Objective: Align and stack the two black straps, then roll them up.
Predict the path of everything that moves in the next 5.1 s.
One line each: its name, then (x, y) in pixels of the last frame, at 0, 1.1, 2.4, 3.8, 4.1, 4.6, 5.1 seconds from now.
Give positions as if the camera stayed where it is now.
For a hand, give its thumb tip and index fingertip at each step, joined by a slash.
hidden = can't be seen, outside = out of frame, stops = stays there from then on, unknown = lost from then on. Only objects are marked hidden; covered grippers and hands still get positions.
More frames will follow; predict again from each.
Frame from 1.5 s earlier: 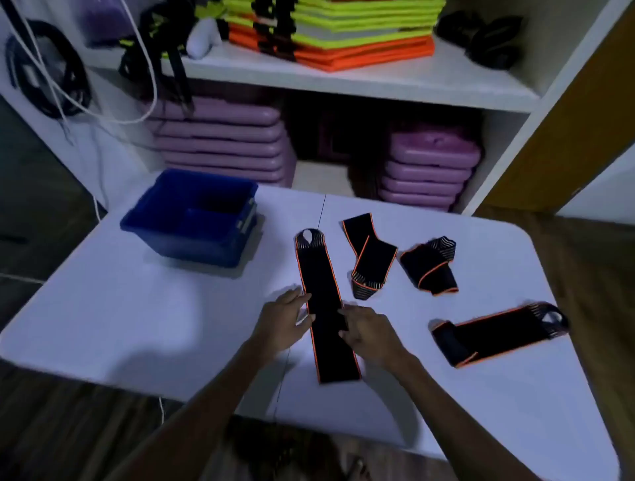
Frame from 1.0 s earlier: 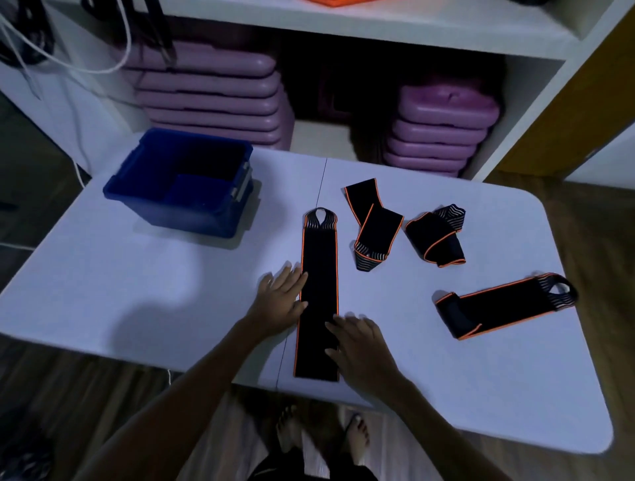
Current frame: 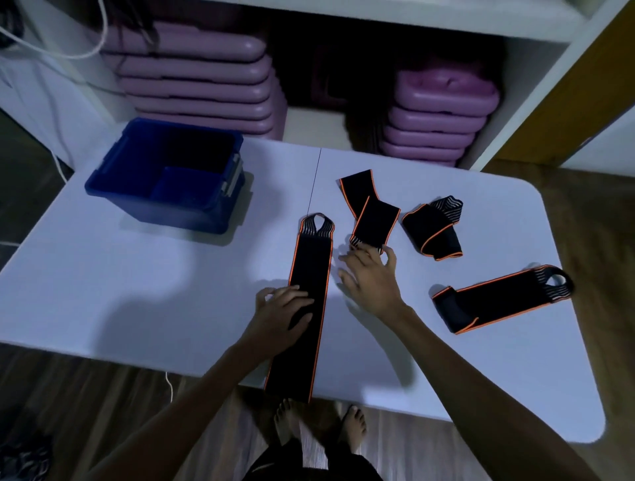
black strap with orange edges: (370, 213) (378, 261) (433, 256) (329, 267) (304, 293) (305, 303) (308, 301)
left hand: (312, 308)/(313, 295) (368, 311)/(374, 303) (467, 218)/(472, 215) (307, 321)/(308, 304) (283, 345)/(288, 330) (281, 346)/(282, 319) (281, 336)/(280, 316)
right hand: (349, 267)/(349, 261) (414, 340)/(408, 317) (505, 244)/(491, 234) (355, 184)/(353, 182) (327, 222)/(324, 222) (332, 246)/(330, 238) (331, 233)/(333, 231)

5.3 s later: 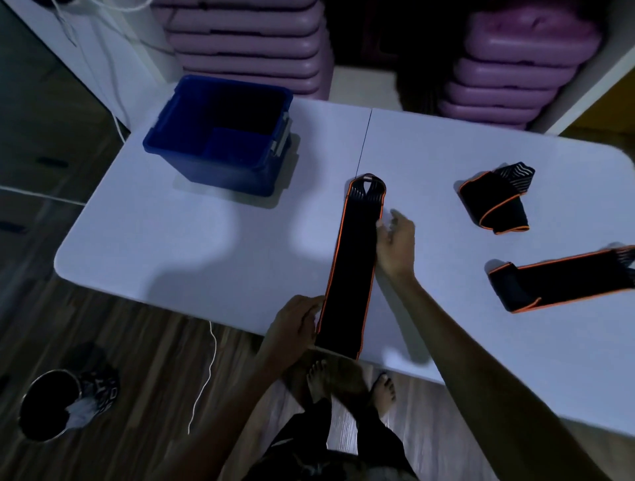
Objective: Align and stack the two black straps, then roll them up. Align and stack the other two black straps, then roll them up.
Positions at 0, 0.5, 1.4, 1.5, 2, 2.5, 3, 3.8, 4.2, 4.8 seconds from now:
black strap with orange edges: hidden (354, 265) (355, 262) (357, 256) (355, 248) (356, 254) (358, 251) (320, 251) (223, 232) (195, 207)
black strap with orange edges: (352, 266) (356, 259) (356, 258) (357, 251) (356, 245) (356, 251) (358, 248) (320, 251) (224, 232) (196, 207)
left hand: (310, 308)/(323, 295) (322, 335)/(329, 321) (342, 326)/(342, 292) (344, 304)/(343, 285) (344, 271)/(330, 269) (339, 294)/(341, 273) (346, 260)/(339, 271) (303, 266)/(304, 253) (189, 244)/(193, 229) (198, 216)/(202, 205)
right hand: (376, 217)/(378, 217) (350, 346)/(348, 329) (364, 326)/(365, 292) (364, 307)/(361, 287) (364, 281)/(369, 256) (366, 294)/(364, 268) (371, 265)/(376, 252) (321, 271)/(325, 248) (214, 242)/(220, 229) (223, 219)/(227, 211)

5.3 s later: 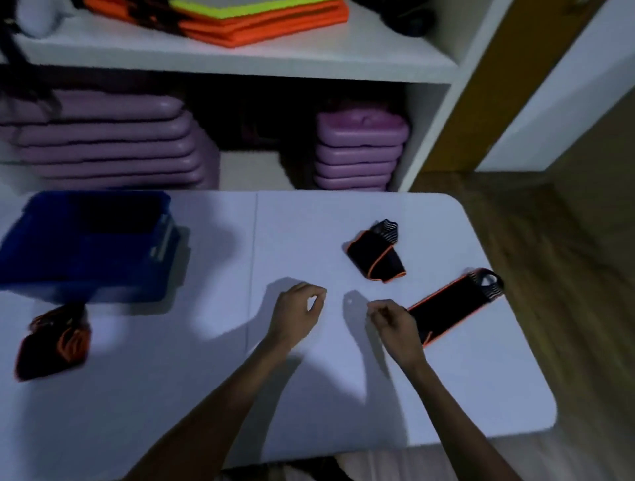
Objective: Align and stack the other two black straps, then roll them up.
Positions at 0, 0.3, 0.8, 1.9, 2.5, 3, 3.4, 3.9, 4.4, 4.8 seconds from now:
black strap with orange edges: (376, 253) (376, 252) (378, 254) (343, 265) (313, 278) (303, 343) (307, 335) stops
left hand: (324, 294)/(327, 291) (378, 272)/(367, 251) (385, 251)/(379, 244) (330, 198)/(337, 209) (310, 317)/(312, 302) (292, 367)/(287, 360) (286, 407)/(285, 380) (348, 340)/(347, 337) (436, 338)/(419, 312) (427, 327)/(407, 297)
right hand: (377, 311)/(371, 309) (402, 263)/(408, 257) (400, 234)/(399, 234) (358, 207)/(357, 209) (327, 216)/(325, 213) (317, 259)/(313, 258) (311, 395)/(313, 351) (398, 339)/(395, 327) (503, 295)/(503, 299) (493, 281)/(487, 276)

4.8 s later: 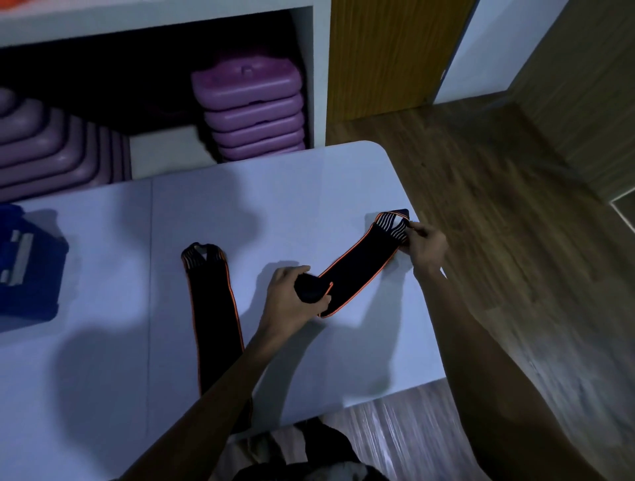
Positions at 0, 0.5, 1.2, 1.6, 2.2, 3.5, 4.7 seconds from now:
black strap with orange edges: (354, 268) (243, 307) (207, 331) (208, 332) (213, 328) (221, 316) (211, 332)
left hand: (325, 297)/(306, 269) (226, 372)/(196, 350) (220, 412)/(181, 402) (240, 423)/(192, 385) (176, 312)/(171, 321) (193, 255)/(194, 254) (178, 425)/(201, 402)
right hand: (406, 231)/(401, 226) (258, 242)/(251, 238) (214, 249)/(212, 247) (224, 279)/(230, 280) (234, 285)/(241, 296) (233, 240)/(233, 240) (252, 406)/(248, 408)

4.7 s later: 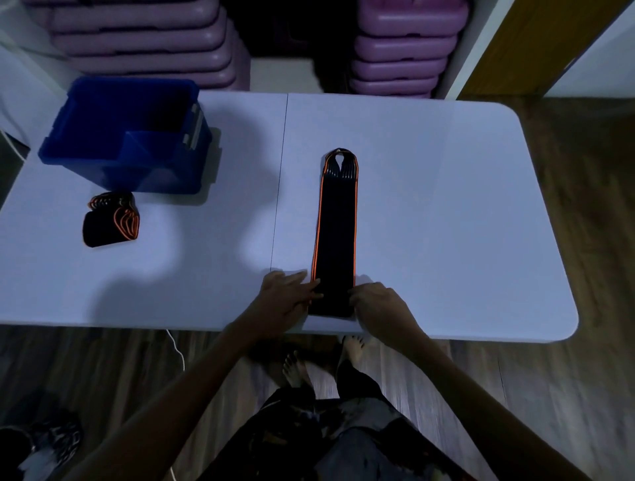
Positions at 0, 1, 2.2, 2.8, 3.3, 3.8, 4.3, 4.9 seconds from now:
black strap with orange edges: (335, 238) (335, 237) (339, 229) (339, 227) (333, 217) (335, 226) (333, 224) (334, 210)
black strap with orange edges: (335, 236) (334, 235) (338, 226) (339, 224) (333, 214) (335, 222) (333, 221) (334, 207)
left hand: (300, 300)/(317, 291) (312, 309)/(314, 292) (319, 292)/(319, 261) (319, 287)/(323, 267) (326, 252)/(319, 249) (330, 252)/(312, 262) (324, 273)/(323, 246) (322, 218)/(311, 216)
right hand: (360, 307)/(354, 309) (341, 316)/(337, 300) (345, 279)/(340, 264) (337, 303)/(339, 275) (347, 253)/(344, 241) (345, 247)/(344, 246) (343, 269)/(342, 248) (348, 221)/(347, 218)

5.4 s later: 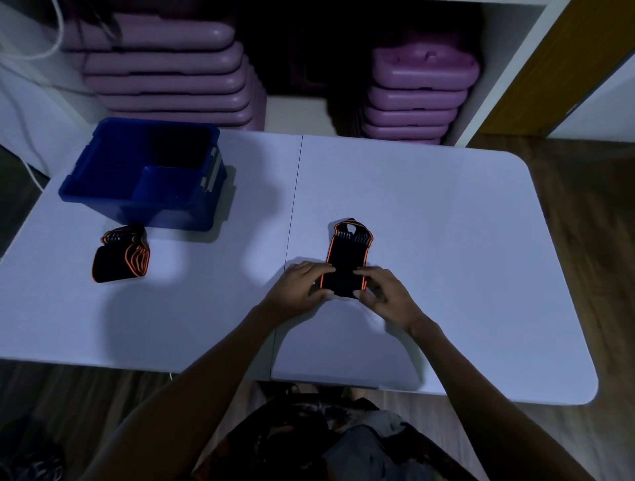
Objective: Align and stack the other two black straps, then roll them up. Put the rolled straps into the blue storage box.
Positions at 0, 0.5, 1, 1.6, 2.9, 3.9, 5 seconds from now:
black strap with orange edges: (121, 256) (121, 256) (121, 256) (121, 256) (121, 256) (115, 254) (138, 186)
black strap with orange edges: (121, 256) (121, 256) (121, 256) (121, 256) (121, 256) (115, 254) (138, 186)
black strap with orange edges: (346, 261) (348, 269) (329, 269) (130, 159) (125, 194) (108, 191) hidden
black strap with orange edges: (346, 260) (348, 269) (329, 269) (130, 159) (125, 194) (108, 191) hidden
left hand: (332, 288)/(332, 266) (335, 256)/(323, 259) (321, 273)/(316, 263) (57, 178)/(57, 180) (53, 191)/(54, 187) (97, 269)/(98, 257) (69, 187)/(70, 184)
right hand: (356, 291)/(355, 271) (356, 278)/(368, 258) (340, 275)/(338, 260) (145, 157)/(119, 144) (126, 183)/(121, 187) (104, 267)/(108, 237) (147, 169)/(113, 172)

